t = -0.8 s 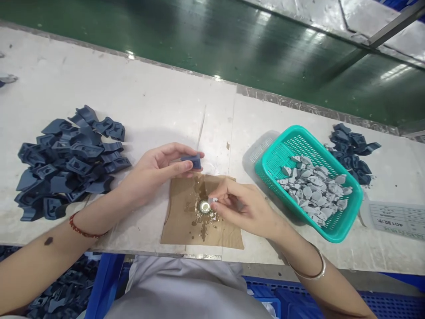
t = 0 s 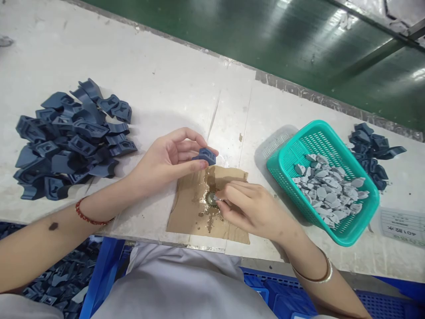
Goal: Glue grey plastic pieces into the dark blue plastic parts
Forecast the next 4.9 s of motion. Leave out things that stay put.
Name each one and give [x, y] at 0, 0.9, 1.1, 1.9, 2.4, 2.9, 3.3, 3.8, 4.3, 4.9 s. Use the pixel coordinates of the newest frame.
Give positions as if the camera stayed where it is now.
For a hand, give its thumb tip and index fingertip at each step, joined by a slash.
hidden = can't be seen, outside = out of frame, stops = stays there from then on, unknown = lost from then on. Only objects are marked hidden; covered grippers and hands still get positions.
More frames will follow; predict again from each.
dark blue plastic part: [206, 157] [211, 159] [214, 158] [216, 166] [216, 171] [215, 171] [213, 169] [210, 172] [215, 169] [191, 129]
small grey plastic piece: [218, 202] [231, 188] [239, 179] [241, 171] [231, 169] [225, 171] [226, 168] [221, 170] [223, 169] [200, 136]
left hand: [210, 163]/[207, 150] [213, 169]/[218, 157] [215, 168]/[212, 158] [216, 173]/[223, 165] [219, 181]/[223, 170] [218, 181]/[222, 170] [212, 177]/[221, 160] [211, 177]/[213, 177] [211, 174]/[212, 173] [168, 129]/[162, 105]
right hand: [220, 199]/[228, 212] [234, 184]/[235, 187] [243, 173]/[241, 177] [247, 164]/[243, 173] [234, 166]/[235, 173] [227, 171]/[229, 177] [229, 167]/[231, 174] [222, 169]/[227, 177] [229, 170]/[224, 174] [286, 171]/[283, 176]

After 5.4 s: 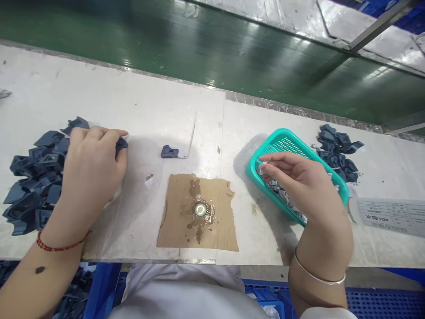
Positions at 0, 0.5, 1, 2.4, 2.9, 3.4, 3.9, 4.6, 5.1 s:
dark blue plastic part: [121, 144] [152, 149] [173, 165] [177, 174] [173, 176] [178, 183] [186, 196] [188, 200] [189, 200]
small grey plastic piece: [262, 167] [255, 173] [233, 187] [204, 204] [197, 211] [198, 212] [214, 191] [203, 196] [202, 196]
left hand: [127, 146]/[129, 138] [156, 153]/[158, 137] [177, 169]/[181, 160] [187, 178]/[190, 180] [185, 178]/[183, 184] [192, 187]/[186, 194] [198, 200]/[192, 202] [200, 203]/[184, 208] [200, 203]/[184, 208]
right hand: [261, 164]/[259, 164] [256, 170]/[249, 161] [234, 179]/[228, 178] [205, 206]/[204, 210] [203, 213]/[196, 214] [205, 212]/[197, 215] [218, 183]/[220, 195] [207, 191]/[210, 199] [203, 192]/[208, 203]

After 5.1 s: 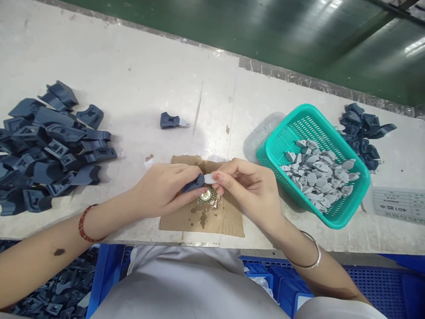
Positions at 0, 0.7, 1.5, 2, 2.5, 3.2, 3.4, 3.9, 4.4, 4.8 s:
dark blue plastic part: [193, 183] [179, 154] [177, 134] stops
dark blue plastic part: [90, 116] [90, 116] [96, 112] [131, 110] [185, 164] [189, 162] [189, 162] [192, 174] [195, 181] [195, 181]
small grey plastic piece: [210, 179] [191, 146] [164, 128] stops
small grey plastic piece: hidden hidden [294, 145] [280, 151] [220, 182] [211, 193] [211, 191] [221, 185] [216, 179] [214, 179]
left hand: [205, 187]/[188, 193] [187, 159]/[192, 145] [109, 116]/[97, 101] [142, 116]/[146, 106] [194, 169]/[199, 161] [194, 169]/[201, 159] [195, 169]/[199, 163] [197, 178]/[198, 178] [202, 188]/[202, 183] [204, 188]/[202, 184]
right hand: [210, 175]/[215, 188] [278, 144]/[265, 148] [296, 147]/[290, 144] [272, 157]/[277, 150] [222, 186]/[206, 181] [212, 198]/[204, 198] [214, 197]/[206, 197] [224, 189]/[216, 182] [218, 185]/[211, 177] [214, 185]/[209, 177]

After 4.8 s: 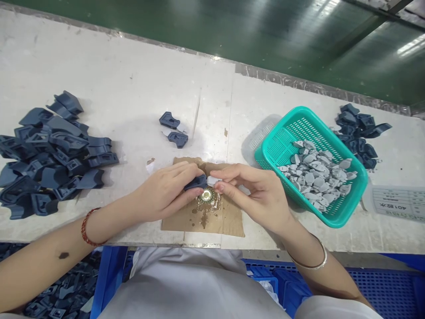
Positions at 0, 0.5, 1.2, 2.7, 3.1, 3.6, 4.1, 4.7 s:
dark blue plastic part: [195, 183] [196, 181] [174, 144] [181, 133] stops
dark blue plastic part: hidden [66, 101] [66, 101] [171, 122] [194, 152] [195, 155] [200, 163] [202, 169]
small grey plastic piece: [213, 181] [208, 180] [190, 143] [194, 139] stops
small grey plastic piece: hidden hidden hidden [226, 183] [204, 197] [204, 195] [224, 172] [225, 171]
left hand: [203, 189]/[202, 185] [203, 186]/[199, 187] [178, 149]/[182, 136] [181, 134]/[183, 117] [204, 163]/[204, 145] [201, 164]/[208, 147] [206, 174]/[203, 159] [209, 180]/[198, 173]
right hand: [214, 186]/[208, 179] [210, 183]/[203, 180] [285, 159]/[277, 154] [225, 182]/[223, 187] [206, 194]/[207, 199] [208, 193]/[208, 198] [226, 170]/[220, 168] [225, 176]/[224, 169]

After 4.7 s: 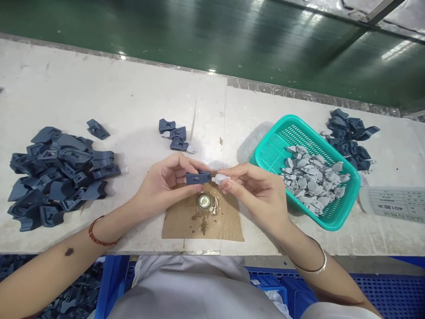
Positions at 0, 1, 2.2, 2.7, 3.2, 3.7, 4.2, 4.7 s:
dark blue plastic part: [198, 178] [200, 180] [194, 168] hidden hidden hidden [188, 134] [188, 134]
dark blue plastic part: [98, 129] [98, 129] [98, 129] [98, 129] [95, 122] [142, 140] [189, 158] [193, 166]
small grey plastic piece: [220, 179] [216, 179] [209, 167] hidden hidden hidden hidden hidden
small grey plastic piece: hidden hidden hidden hidden [273, 161] [248, 179] [224, 186] [202, 203]
left hand: [205, 188]/[195, 182] [207, 190]/[201, 181] [201, 175]/[205, 167] [150, 142]/[155, 122] [113, 131]/[105, 126] unknown
right hand: [220, 184]/[218, 178] [214, 183]/[210, 179] [255, 164]/[242, 163] [275, 172]/[264, 175] [273, 163]/[265, 164] [250, 177]/[236, 173] [221, 180]/[212, 180] [201, 201]/[214, 213]

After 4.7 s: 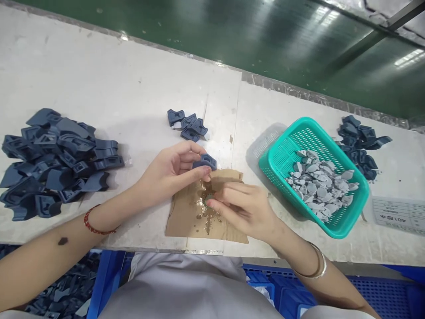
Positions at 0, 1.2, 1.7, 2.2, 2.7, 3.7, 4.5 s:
dark blue plastic part: [205, 163] [205, 164] [207, 170] [210, 178] [214, 186] [221, 187] [210, 186]
small grey plastic piece: [209, 203] [219, 198] [233, 179] [233, 180] [230, 183] [226, 183] [225, 183]
left hand: [213, 170]/[208, 162] [212, 172]/[202, 158] [215, 178]/[216, 169] [215, 188]/[228, 176] [213, 191]/[229, 180] [216, 192]/[241, 182] [223, 195]/[224, 186]
right hand: [210, 201]/[221, 214] [216, 190]/[227, 205] [236, 168]/[241, 182] [238, 169]/[240, 180] [233, 167]/[244, 189] [229, 168]/[235, 190] [228, 176]/[233, 195]

